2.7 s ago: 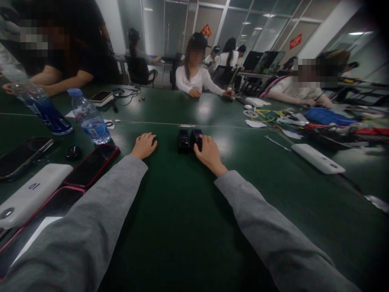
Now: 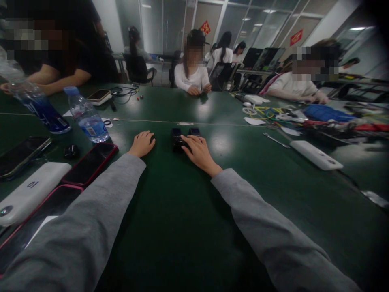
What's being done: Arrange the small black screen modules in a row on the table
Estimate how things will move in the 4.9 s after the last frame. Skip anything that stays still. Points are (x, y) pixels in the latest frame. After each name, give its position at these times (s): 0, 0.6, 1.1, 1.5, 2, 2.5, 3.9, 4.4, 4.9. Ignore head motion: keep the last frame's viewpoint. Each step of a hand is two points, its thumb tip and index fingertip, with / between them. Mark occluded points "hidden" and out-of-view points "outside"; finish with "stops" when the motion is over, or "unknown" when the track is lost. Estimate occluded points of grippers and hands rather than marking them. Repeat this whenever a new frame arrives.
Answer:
black module casing: (194, 134) (190, 138) (190, 139) (189, 139) (186, 138) stops
left hand: (154, 140)/(154, 134) (154, 139)/(154, 134) (155, 138)/(155, 133) (171, 144)/(176, 136) (172, 148)/(176, 138) (172, 147)/(175, 137) (171, 147)/(174, 139) (171, 147)/(174, 139) (168, 141)/(172, 135)
right hand: (185, 145)/(181, 136) (192, 138)/(189, 132) (198, 138)/(192, 134) (197, 138)/(193, 135) (188, 142)/(186, 134) (186, 144)/(184, 134) stops

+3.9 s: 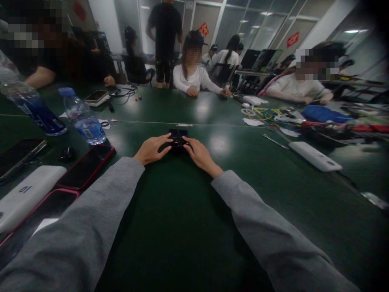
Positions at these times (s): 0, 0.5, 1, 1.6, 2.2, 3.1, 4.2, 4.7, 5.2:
left hand: (170, 149)/(172, 141) (170, 149)/(172, 141) (167, 143)/(171, 136) (161, 143)/(162, 135) (155, 133)/(153, 138) (157, 147)/(156, 152) stops

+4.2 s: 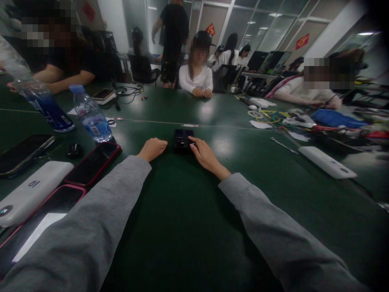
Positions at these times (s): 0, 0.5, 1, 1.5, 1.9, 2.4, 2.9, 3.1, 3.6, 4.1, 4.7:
black module casing: (188, 140) (189, 140) (189, 139) (190, 139) (197, 139) (216, 141) (209, 134) (205, 139) stops
black module casing: (179, 140) (179, 140) (179, 140) (179, 140) (179, 140) (179, 140) (179, 140) (179, 140) (179, 140) (180, 139) (190, 138)
right hand: (191, 145)/(188, 138) (191, 145)/(188, 137) (191, 146)/(190, 136) (188, 151)/(186, 140) (197, 148)/(196, 137) (213, 149)/(218, 138) (208, 144)/(213, 129) (204, 146)/(207, 135) (206, 142)/(210, 136) (172, 149)/(176, 134) (188, 147)/(191, 133)

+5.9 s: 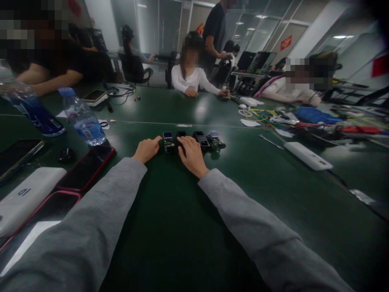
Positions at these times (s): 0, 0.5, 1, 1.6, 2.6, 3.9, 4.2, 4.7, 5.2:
right hand: (180, 148)/(176, 139) (191, 146)/(191, 136) (196, 149)/(195, 139) (212, 144)/(213, 136) (187, 157)/(183, 145) (188, 155)/(184, 145) (190, 154)/(185, 145) (213, 142)/(210, 136) (210, 146)/(208, 142)

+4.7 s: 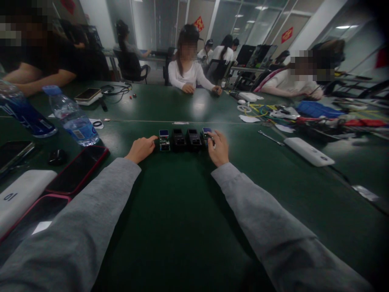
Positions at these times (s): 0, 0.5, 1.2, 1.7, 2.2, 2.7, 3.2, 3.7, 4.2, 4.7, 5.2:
left hand: (153, 143)/(156, 139) (153, 143)/(156, 138) (153, 143)/(156, 138) (153, 143)/(156, 138) (153, 143)/(156, 138) (145, 133)/(148, 124) (149, 140)/(150, 135) (149, 140)/(149, 135) (149, 140)/(149, 134) (147, 143)/(147, 149) (147, 145)/(146, 150)
right hand: (210, 139)/(207, 134) (206, 144)/(205, 140) (197, 144)/(195, 140) (197, 144)/(194, 139) (198, 142)/(196, 137) (216, 137)/(215, 132) (216, 135)/(215, 137) (215, 134)/(213, 137) (214, 134)/(212, 138) (215, 134)/(219, 142) (212, 134)/(222, 145)

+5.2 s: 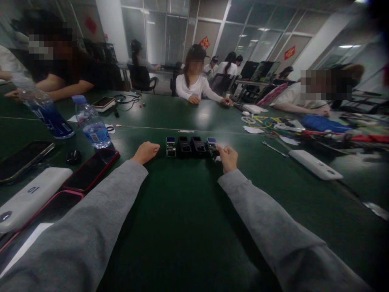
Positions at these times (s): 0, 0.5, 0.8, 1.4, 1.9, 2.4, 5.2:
right hand: (218, 143)/(227, 154) (216, 142)/(226, 153) (216, 142)/(226, 154) (216, 142)/(225, 153) (213, 145)/(217, 143) (207, 152)/(211, 141) (322, 196)/(335, 165)

